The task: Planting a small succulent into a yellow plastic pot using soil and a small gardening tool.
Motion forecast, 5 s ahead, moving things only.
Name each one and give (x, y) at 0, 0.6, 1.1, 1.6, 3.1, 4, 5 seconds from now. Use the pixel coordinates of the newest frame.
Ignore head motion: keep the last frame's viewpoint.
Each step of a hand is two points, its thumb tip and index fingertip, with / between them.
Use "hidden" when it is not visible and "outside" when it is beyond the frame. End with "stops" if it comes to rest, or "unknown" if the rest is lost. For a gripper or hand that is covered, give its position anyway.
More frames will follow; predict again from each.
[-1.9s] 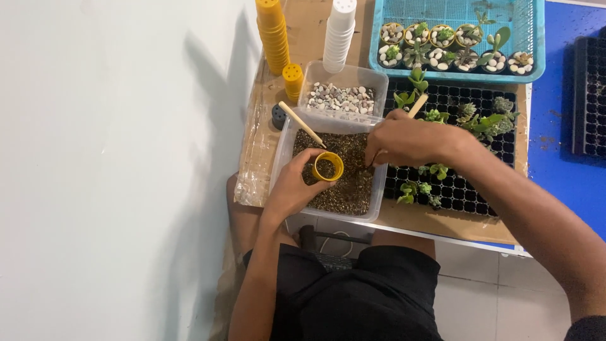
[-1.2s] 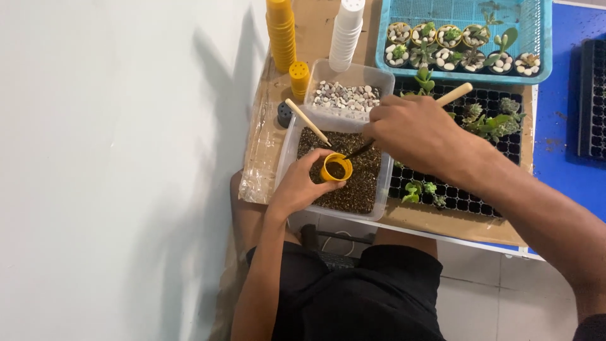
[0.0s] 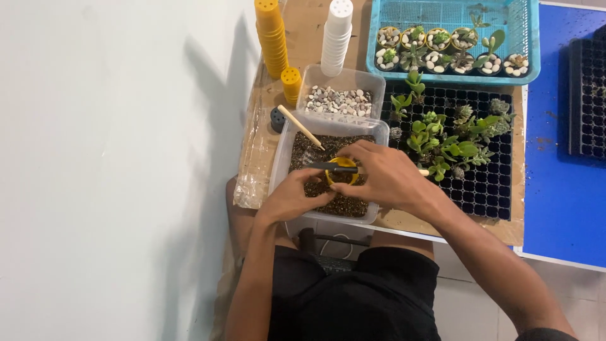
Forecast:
small yellow plastic pot: (342, 172) (345, 174) (303, 153) (317, 157) (326, 168) (327, 169) (333, 177)
mini trowel with wooden handle: (367, 170) (370, 171) (395, 143) (368, 149) (419, 117) (381, 143) (396, 131)
left hand: (336, 199)/(336, 174) (346, 201)/(341, 159) (321, 161)/(299, 143) (329, 170)/(313, 147) (336, 188)/(326, 158) (336, 186)/(324, 159) (339, 195)/(331, 164)
right hand: (338, 187)/(344, 156) (342, 189)/(344, 159) (368, 148)/(368, 143) (354, 169)/(352, 172) (402, 130)/(394, 131) (372, 169)/(370, 176) (382, 147)/(374, 155)

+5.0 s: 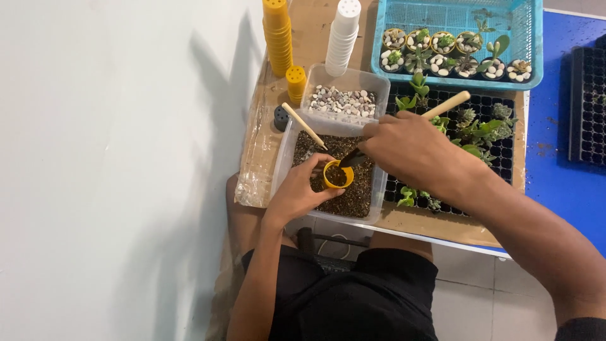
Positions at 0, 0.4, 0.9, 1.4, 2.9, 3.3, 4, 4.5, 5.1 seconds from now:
small yellow plastic pot: (338, 175) (337, 174) (337, 174) (338, 175) (322, 162) (320, 161) (320, 160) (322, 166) (328, 167)
mini trowel with wooden handle: (402, 131) (397, 127) (397, 131) (401, 135) (402, 148) (383, 147) (371, 136) (372, 144) (372, 144)
left hand: (343, 194)/(336, 163) (344, 194)/(334, 163) (345, 194)/(336, 162) (343, 196)/(334, 162) (334, 175)/(315, 150) (334, 174)/(315, 148) (334, 178)/(317, 149) (335, 179)/(316, 150) (339, 185)/(327, 151)
right hand: (388, 147)/(379, 154) (377, 145)/(365, 148) (377, 146)/(373, 148) (381, 149)/(380, 154) (389, 162)/(380, 161) (370, 159)/(357, 158) (352, 164)/(347, 154) (456, 132)/(453, 120) (438, 129)/(437, 121)

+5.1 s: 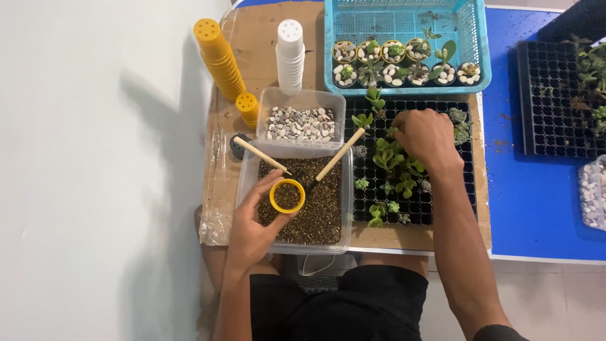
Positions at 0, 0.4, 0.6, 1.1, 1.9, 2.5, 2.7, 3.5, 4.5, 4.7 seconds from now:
small yellow plastic pot: (287, 196) (289, 195) (292, 198) (303, 208) (305, 207) (302, 210) (302, 207) (287, 199) (281, 194) (280, 193)
mini trowel with wooden handle: (329, 167) (329, 167) (329, 167) (329, 167) (329, 167) (329, 167) (329, 167) (326, 198) (346, 200) (348, 188)
small green succulent: hidden (396, 129) (400, 122) (312, 201) (305, 201) (303, 205) (301, 203) (286, 195) (279, 190) (279, 188)
left hand: (301, 214)/(284, 179) (300, 213)/(285, 180) (302, 216)/(289, 183) (309, 229)/(301, 192) (311, 229)/(300, 182) (309, 227)/(305, 199) (308, 226)/(301, 198) (299, 217)/(283, 189) (293, 210)/(275, 184) (293, 207)/(275, 182)
right hand: (400, 135)/(398, 126) (405, 128)/(406, 123) (410, 123)/(412, 117) (326, 203)/(320, 191) (314, 205)/(315, 194) (314, 214)/(309, 193) (349, 169)/(352, 147) (337, 197)/(339, 183) (367, 220)/(353, 195) (362, 195)/(351, 183)

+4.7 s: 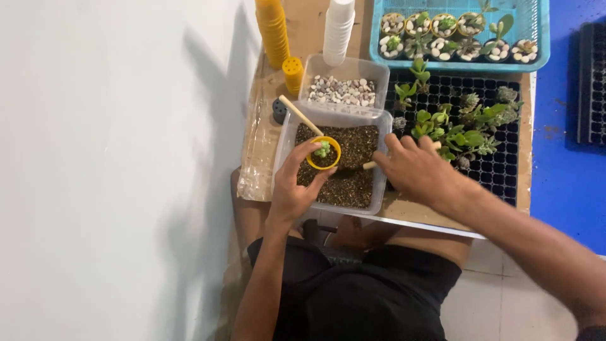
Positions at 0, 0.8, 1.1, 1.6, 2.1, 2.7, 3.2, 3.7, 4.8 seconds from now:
small yellow plastic pot: (323, 153) (313, 151) (313, 150) (314, 148) (315, 148) (318, 149) (322, 150) (337, 149) (350, 152)
mini trowel with wooden handle: (383, 162) (395, 107) (370, 133) (374, 142) (381, 131) (398, 90) (357, 150) stops
small green succulent: (322, 149) (313, 147) (312, 146) (312, 145) (314, 144) (316, 144) (321, 145) (338, 139) (367, 147)
left hand: (333, 169)/(320, 141) (324, 169)/(308, 141) (323, 169)/(311, 139) (325, 164)/(312, 137) (325, 162)/(314, 135) (329, 165)/(317, 136) (332, 169)/(320, 137) (349, 167)/(322, 124) (368, 164)/(345, 138)
right hand: (396, 171)/(385, 158) (403, 113)/(394, 119) (366, 155)/(373, 151) (364, 170)/(369, 168) (381, 144)/(378, 148) (393, 100)/(420, 106) (333, 147)/(331, 127) (344, 142)/(333, 130) (365, 148)/(362, 137)

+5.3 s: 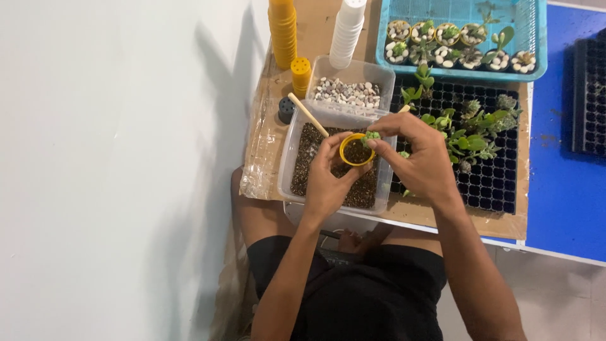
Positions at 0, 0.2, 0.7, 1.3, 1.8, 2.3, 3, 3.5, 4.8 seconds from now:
small yellow plastic pot: (357, 151) (356, 151) (358, 150) (349, 148) (327, 145) stops
mini trowel with wooden handle: (383, 133) (383, 133) (383, 133) (382, 134) (374, 145) (361, 145) (362, 148) (376, 140) (396, 120)
small green succulent: (370, 138) (366, 142) (361, 142) (351, 144) (327, 139) stops
left hand: (375, 166)/(353, 133) (370, 167)/(351, 132) (371, 166)/(349, 123) (350, 161)/(334, 122) (336, 160)/(325, 126) (333, 161)/(321, 130) stops
right hand: (371, 142)/(372, 128) (367, 142)/(366, 130) (364, 145)/(361, 133) (364, 153)/(356, 148) (374, 146)/(367, 146) (362, 154)/(356, 153) (362, 163)/(356, 167) (379, 151)/(368, 154) (404, 134)/(381, 123)

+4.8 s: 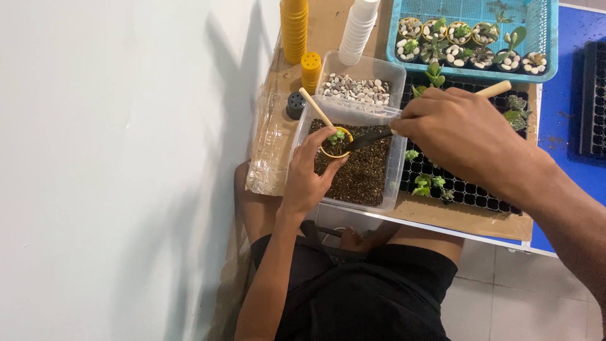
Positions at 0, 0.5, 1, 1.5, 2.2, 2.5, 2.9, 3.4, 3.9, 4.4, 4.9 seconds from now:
small yellow plastic pot: (336, 142) (335, 142) (336, 142) (337, 141) (338, 143) (336, 142) (333, 140) (333, 141) (343, 148) (356, 160) (353, 159)
mini trowel with wooden handle: (426, 117) (431, 129) (425, 137) (427, 139) (432, 143) (443, 136) (389, 138) (381, 141) (438, 102) (423, 98) (418, 95)
small green succulent: (337, 136) (336, 137) (335, 136) (336, 135) (339, 139) (336, 136) (333, 135) (334, 137) (344, 146) (357, 157) (354, 156)
left hand: (346, 161)/(335, 130) (346, 161)/(334, 129) (346, 160)/(333, 129) (346, 161)/(334, 130) (348, 162)/(337, 132) (345, 161)/(333, 129) (342, 155)/(332, 126) (343, 157)/(333, 130) (349, 170)/(341, 140) (354, 181)/(355, 150) (353, 182)/(352, 151)
right hand: (417, 134)/(394, 122) (416, 142)/(399, 124) (412, 145)/(398, 129) (407, 145)/(401, 128) (406, 152)/(402, 135) (420, 146)/(412, 134) (384, 143)/(378, 146) (367, 155)/(359, 156) (432, 114)/(422, 108) (408, 113)/(400, 112) (412, 117)/(392, 114)

